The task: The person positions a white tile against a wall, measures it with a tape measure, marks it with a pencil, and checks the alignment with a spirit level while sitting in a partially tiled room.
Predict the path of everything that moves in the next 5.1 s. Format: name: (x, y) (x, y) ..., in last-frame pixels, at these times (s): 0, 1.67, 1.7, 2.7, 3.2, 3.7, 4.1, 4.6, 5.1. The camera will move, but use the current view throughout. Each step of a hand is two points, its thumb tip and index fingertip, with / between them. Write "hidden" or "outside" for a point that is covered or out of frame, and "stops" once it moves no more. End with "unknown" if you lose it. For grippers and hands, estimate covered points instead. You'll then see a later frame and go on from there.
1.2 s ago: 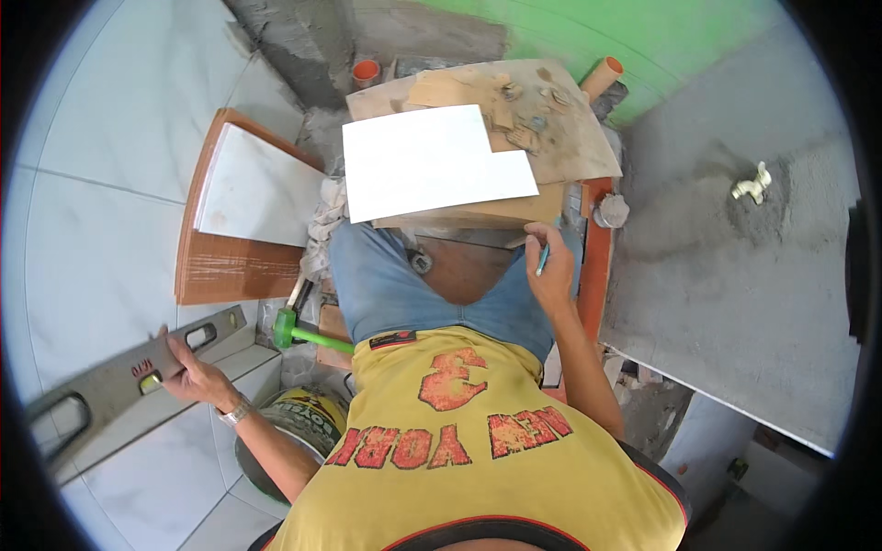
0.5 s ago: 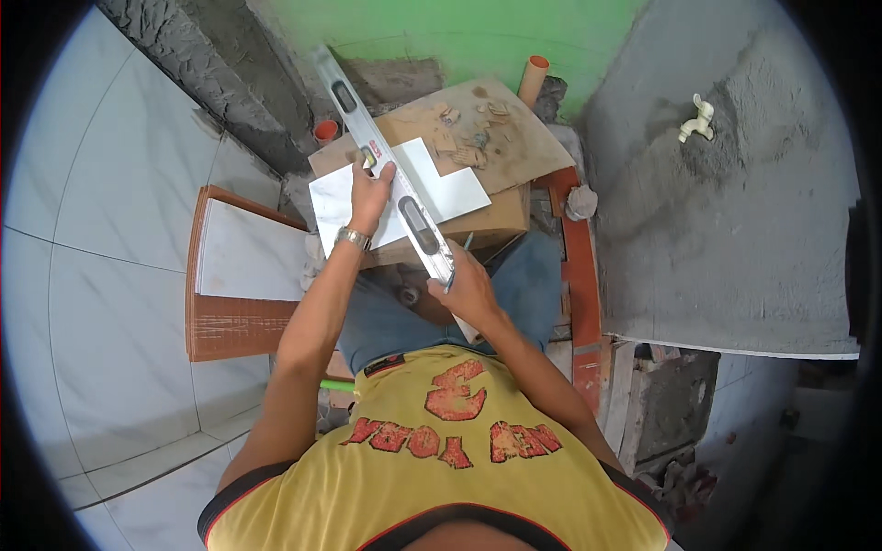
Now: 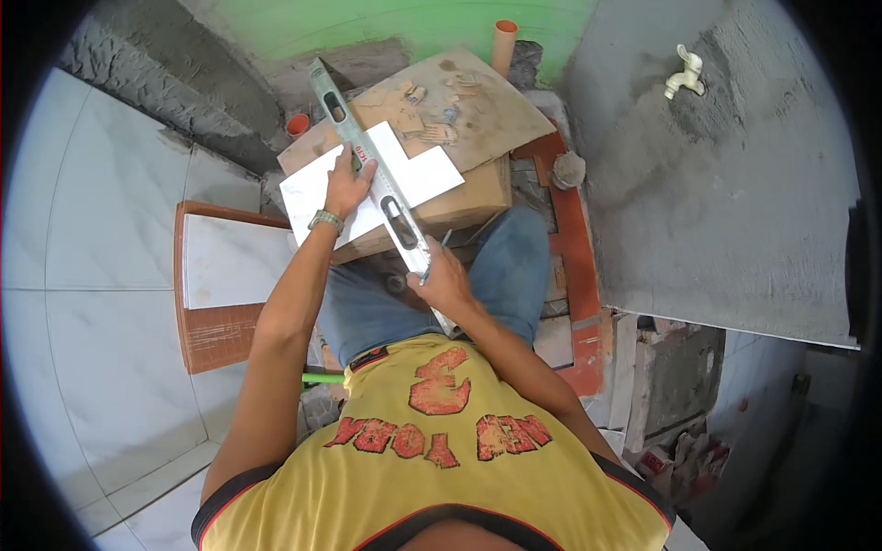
blue pencil: (440, 249) (442, 277) (443, 276) (445, 277) (417, 183) (416, 224) (416, 218) (417, 218) (431, 198)
left hand: (374, 163)/(347, 144) (376, 178)/(348, 147) stops
right hand: (415, 275)/(431, 237) (417, 307)/(432, 260) (418, 307)/(433, 260) (422, 304)/(437, 258) (414, 179)/(411, 171) (402, 278)/(409, 231) (411, 276)/(413, 229) (411, 277)/(414, 228) (413, 226)/(424, 190)

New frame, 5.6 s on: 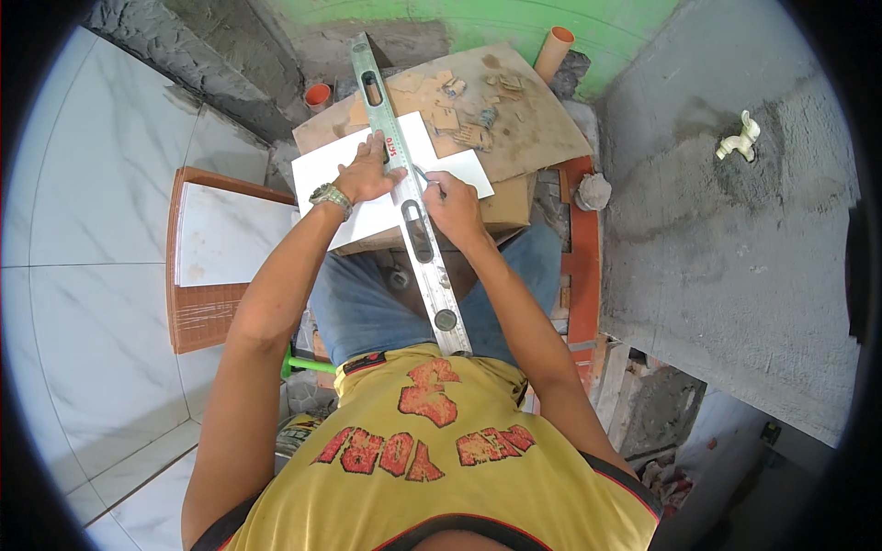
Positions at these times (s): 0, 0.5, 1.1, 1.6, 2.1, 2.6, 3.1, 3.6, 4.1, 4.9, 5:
long silver spirit level: (397, 153) (399, 150) (401, 147) (404, 152) (460, 162) (498, 182) (499, 189) (506, 204) (424, 169) (392, 173) (390, 173)
white tile with a notched corner: (389, 176) (389, 176) (389, 176) (389, 176) (383, 177) (376, 176) (386, 118) (405, 131) (396, 133) stops
blue pencil: (429, 180) (416, 148) (417, 132) (468, 235) (562, 273) (569, 302) (578, 306) (569, 319) (512, 272) (466, 257) (465, 257)
right hand: (435, 186)/(432, 176) (416, 153)/(420, 153) (419, 136)/(427, 140) (425, 279)/(449, 249) (533, 330)/(547, 294) (540, 352)/(554, 317) (544, 358)/(561, 323) (537, 364)/(552, 335) (481, 322)/(498, 294) (433, 305)/(457, 273) (430, 307)/(455, 274)

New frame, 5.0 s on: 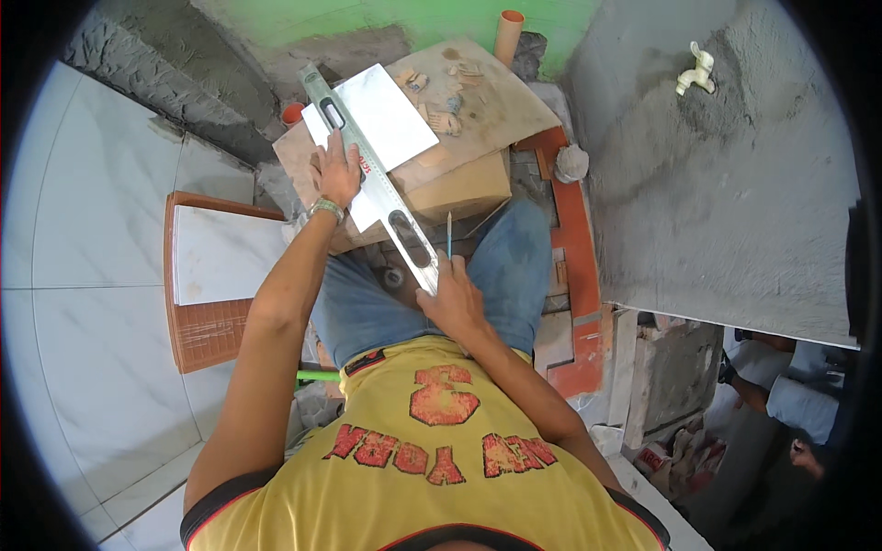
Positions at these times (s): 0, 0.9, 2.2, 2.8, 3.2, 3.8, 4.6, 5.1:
long silver spirit level: (367, 169) (368, 170) (367, 176) hidden hidden (365, 177) (126, 201) (168, 400)
blue pencil: (449, 238) (409, 189) (424, 187) (399, 180) (393, 168) (397, 170) (444, 199) (443, 150)
right hand: (423, 293)/(443, 257) (400, 221)/(403, 209) (412, 184)/(418, 178) (392, 176)/(395, 177) (387, 167)/(389, 165) (405, 170)/(415, 177) (420, 201)/(425, 195) (427, 145)/(430, 144)

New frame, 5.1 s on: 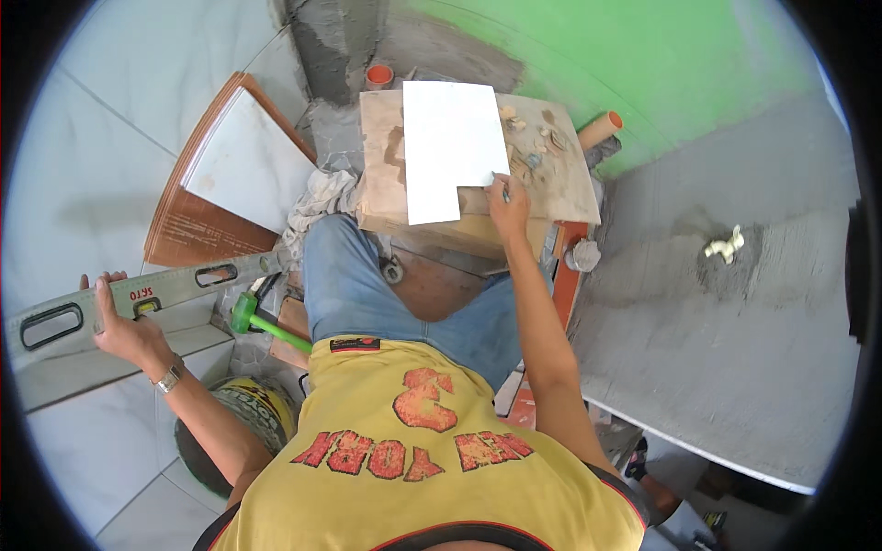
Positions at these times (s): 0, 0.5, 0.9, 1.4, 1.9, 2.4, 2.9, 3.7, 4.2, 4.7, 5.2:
long silver spirit level: (146, 296) (150, 329) (134, 345) (126, 326) (142, 312) stops
white tile with a notched corner: (452, 142) (452, 142) (452, 142) (448, 138) (455, 134) (527, 128) (828, 364) hidden hidden (766, 517) hidden
blue pencil: (504, 190) (529, 178) (480, 237) (468, 252) (441, 239) (544, 266) (668, 539) outside (723, 539) (726, 518) (544, 261)
left hand: (103, 279)/(90, 274) (129, 308)/(115, 304) (110, 318)/(97, 324) (100, 303)/(102, 312) (109, 300)/(121, 311) (281, 254)/(275, 236) (458, 246)/(466, 238) (409, 274)/(415, 264) (414, 284)/(418, 276) (415, 287)/(420, 278) (339, 264)/(334, 244)
right hand: (496, 179)/(495, 179) (513, 172)/(512, 169) (472, 205)/(467, 210) (460, 205)/(459, 211) (448, 194)/(451, 194) (547, 240)/(543, 232) (674, 526)/(708, 487) unknown

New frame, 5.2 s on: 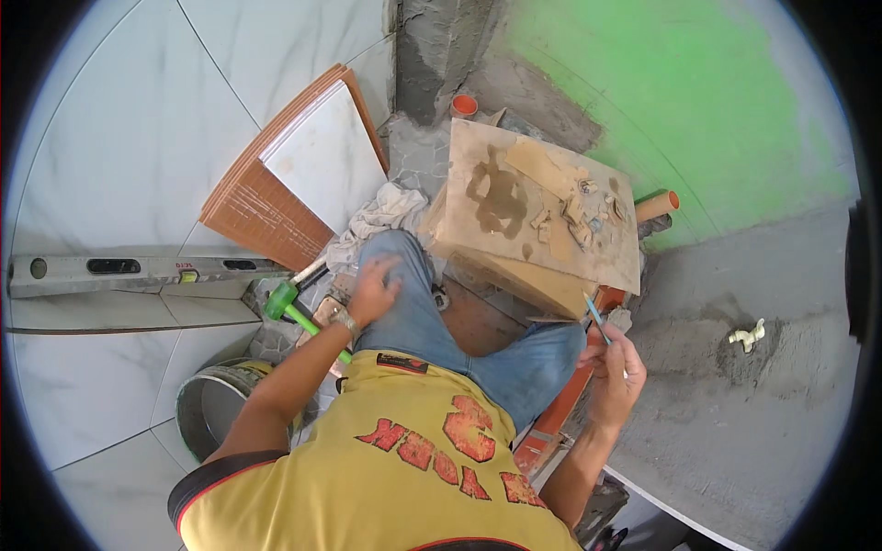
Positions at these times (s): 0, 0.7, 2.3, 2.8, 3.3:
blue pencil: (599, 324) outside outside hidden hidden
left hand: (396, 281)/(395, 261) (347, 237)/(343, 228) (361, 240)/(363, 233) (359, 240)/(362, 234) (360, 239)/(355, 233)

